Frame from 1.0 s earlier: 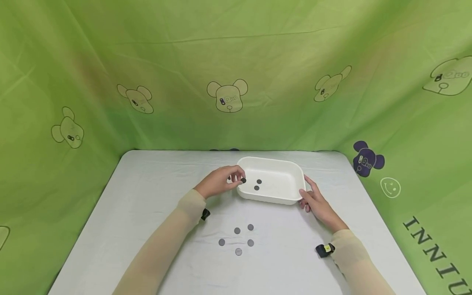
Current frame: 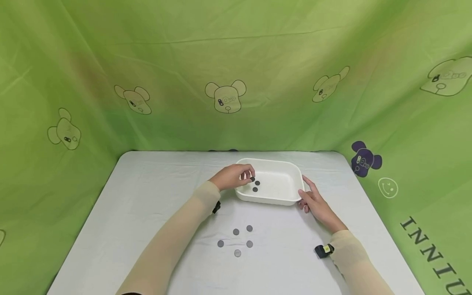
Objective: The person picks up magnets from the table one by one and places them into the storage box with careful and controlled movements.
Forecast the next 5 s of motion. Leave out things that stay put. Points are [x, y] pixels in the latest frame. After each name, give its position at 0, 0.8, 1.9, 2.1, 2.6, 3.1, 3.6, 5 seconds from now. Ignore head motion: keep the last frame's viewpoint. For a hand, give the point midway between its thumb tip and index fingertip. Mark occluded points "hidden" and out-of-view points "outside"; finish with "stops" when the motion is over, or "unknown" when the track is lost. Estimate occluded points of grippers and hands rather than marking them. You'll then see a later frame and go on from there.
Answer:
left hand: [264, 179] [266, 181] [264, 183] [264, 183] [266, 182] [266, 179] [256, 183] [236, 221]

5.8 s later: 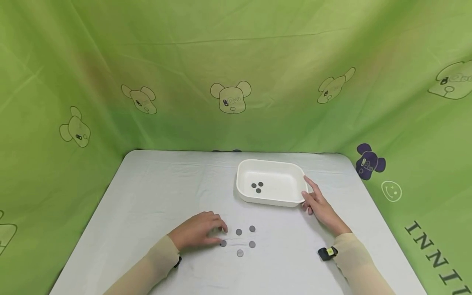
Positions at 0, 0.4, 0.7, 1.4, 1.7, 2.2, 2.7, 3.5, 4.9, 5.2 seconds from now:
small round gray magnet: [223, 243] [223, 243] [223, 243] [224, 244] [224, 244] [223, 244] [224, 246] [226, 244] [248, 215] [251, 208]
left hand: [236, 237] [236, 241] [236, 242] [236, 243] [236, 243] [236, 244] [237, 246] [238, 244] [258, 215] [262, 208]

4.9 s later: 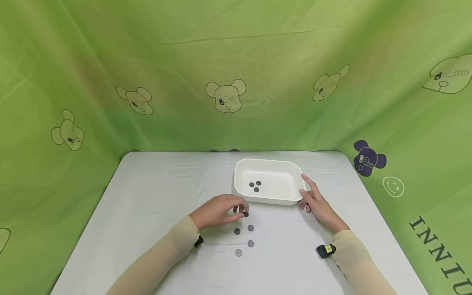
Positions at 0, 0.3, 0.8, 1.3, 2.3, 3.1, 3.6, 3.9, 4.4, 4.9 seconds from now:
small round gray magnet: [246, 214] [249, 207] [256, 197] [259, 189] [265, 183] [265, 187] [264, 189] stops
left hand: [257, 214] [260, 207] [267, 197] [271, 189] [278, 183] [277, 187] stops

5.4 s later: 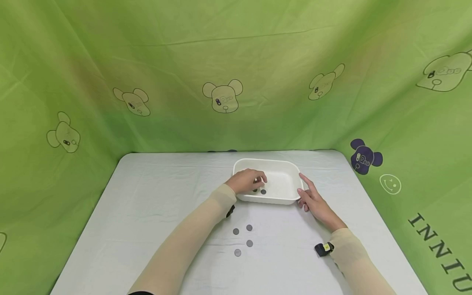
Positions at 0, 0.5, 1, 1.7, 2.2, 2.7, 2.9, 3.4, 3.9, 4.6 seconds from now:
left hand: [277, 184] [275, 183] [261, 189] [250, 212] [249, 223] [248, 228] [248, 229] [247, 231] stops

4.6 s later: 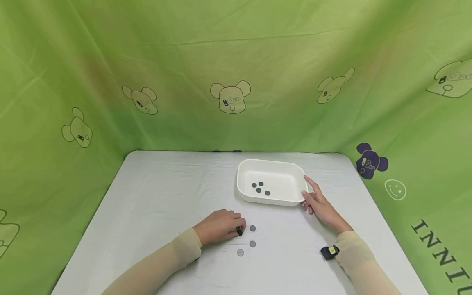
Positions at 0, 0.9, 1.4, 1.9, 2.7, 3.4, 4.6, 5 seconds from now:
small round gray magnet: [240, 232] [241, 233] [242, 225] [246, 214] [256, 197] [262, 186] [257, 187] [255, 189]
left hand: [252, 233] [253, 234] [255, 225] [257, 215] [268, 197] [274, 187] [269, 187] [266, 189]

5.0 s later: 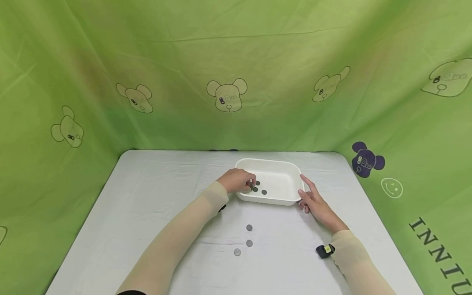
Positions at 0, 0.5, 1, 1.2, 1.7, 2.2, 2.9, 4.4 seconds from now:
left hand: [263, 188] [262, 189] [261, 189] [261, 189] [265, 183] [258, 171] [250, 174] [251, 175]

